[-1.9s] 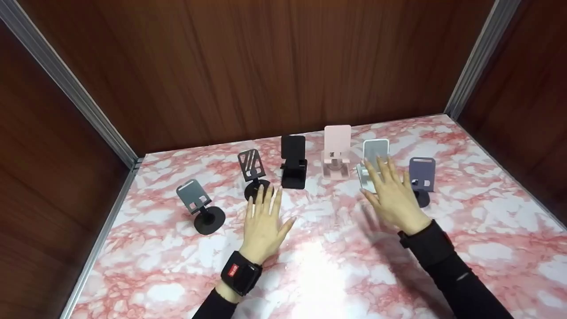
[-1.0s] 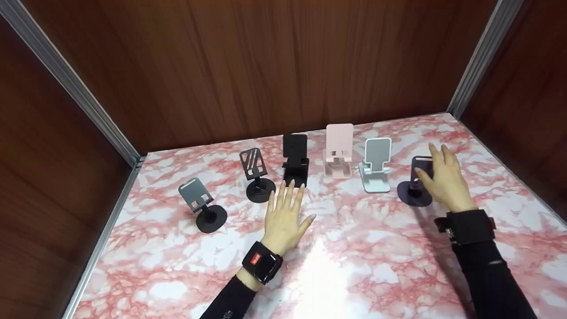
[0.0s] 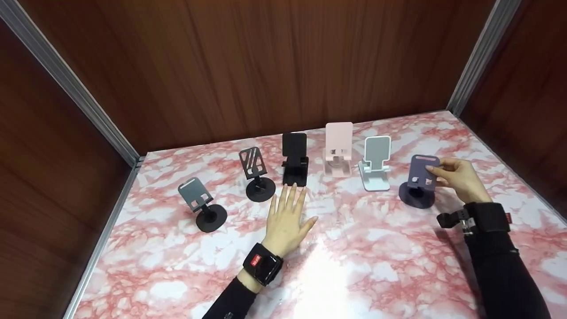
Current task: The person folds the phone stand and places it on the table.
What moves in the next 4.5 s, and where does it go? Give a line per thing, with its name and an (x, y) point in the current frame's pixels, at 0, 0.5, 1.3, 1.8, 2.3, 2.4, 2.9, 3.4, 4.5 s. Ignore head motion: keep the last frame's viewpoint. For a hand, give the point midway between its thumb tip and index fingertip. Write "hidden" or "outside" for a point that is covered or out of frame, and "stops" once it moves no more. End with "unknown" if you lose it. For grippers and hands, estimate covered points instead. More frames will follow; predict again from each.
purple phone stand: (420, 181) (418, 179) (362, 185) (339, 190) (328, 186) (328, 186) (326, 184) (326, 182) (324, 190)
left hand: (315, 200) (317, 200) (327, 193) (329, 195) (320, 192) (319, 192) (316, 189) (315, 185) (310, 179)
right hand: (432, 165) (431, 160) (375, 168) (352, 172) (343, 173) (344, 173) (343, 174) (341, 172) (335, 184)

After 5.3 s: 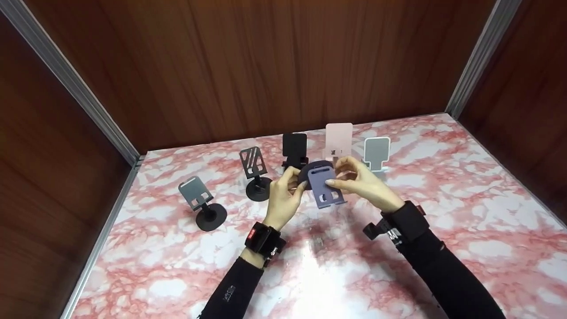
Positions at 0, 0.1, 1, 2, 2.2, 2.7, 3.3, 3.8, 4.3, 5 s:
purple phone stand: (322, 184) (322, 182) (322, 186) (323, 187) (324, 189) (323, 189) (320, 188) (318, 192) stops
left hand: (310, 177) (310, 177) (313, 185) (313, 183) (314, 185) (318, 182) (316, 182) (314, 185) (314, 187) (314, 190)
right hand: (334, 174) (332, 173) (326, 179) (327, 180) (326, 181) (324, 183) (328, 178) (323, 184) stops

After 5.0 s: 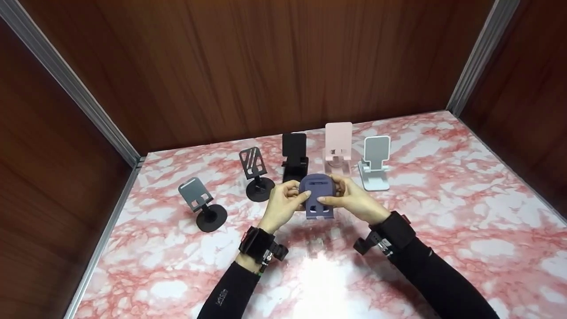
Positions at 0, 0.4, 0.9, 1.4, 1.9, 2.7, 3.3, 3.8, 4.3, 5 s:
purple phone stand: (318, 196) (317, 194) (327, 193) (358, 192) (399, 192) (415, 192) stops
left hand: (314, 191) (313, 189) (306, 178) unknown
right hand: (323, 187) (324, 184) (334, 183) (362, 184) (405, 184) (427, 181) (426, 181) (418, 169) (401, 155) (392, 147)

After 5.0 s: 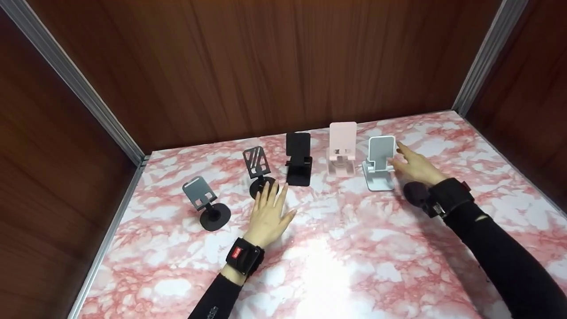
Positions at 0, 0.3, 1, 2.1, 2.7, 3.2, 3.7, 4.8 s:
white phone stand: (380, 163) (379, 163) (382, 165) (347, 176) (336, 183) (333, 182) (333, 185) (329, 189)
right hand: (397, 147) (392, 146) (394, 151) (362, 162) (352, 167) (342, 162) (337, 167) (332, 175)

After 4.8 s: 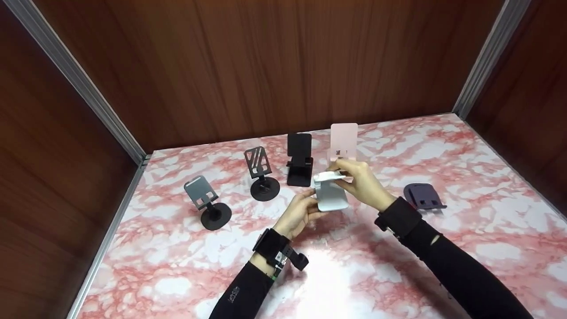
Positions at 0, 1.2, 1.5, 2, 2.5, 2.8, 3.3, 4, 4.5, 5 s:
white phone stand: (330, 190) (327, 188) (324, 185) (323, 185) (324, 185) (324, 185) (325, 186) (330, 189) (346, 190) (379, 191)
left hand: (325, 192) (324, 184) (321, 185) (319, 185) (320, 187) (320, 189) (322, 190) (326, 195) (325, 202) (315, 207)
right hand: (333, 176) (336, 176) (338, 176) (340, 177) (341, 184) (342, 185) (342, 187) (347, 191) (364, 192) (396, 189)

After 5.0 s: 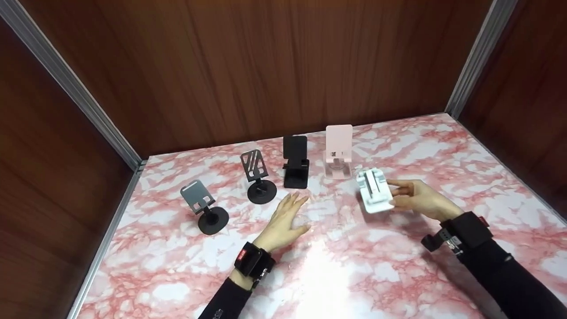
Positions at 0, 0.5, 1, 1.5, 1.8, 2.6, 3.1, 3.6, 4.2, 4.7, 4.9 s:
white phone stand: (375, 191) (385, 196) (384, 195) (384, 201) stops
left hand: (312, 209) (313, 211) (312, 211) (313, 211) (311, 209) (303, 194) (306, 193) unknown
right hand: (392, 188) (400, 193) (398, 192) (396, 186) (391, 185) (375, 177) (370, 164) (360, 148) (357, 141) (352, 147) (354, 151)

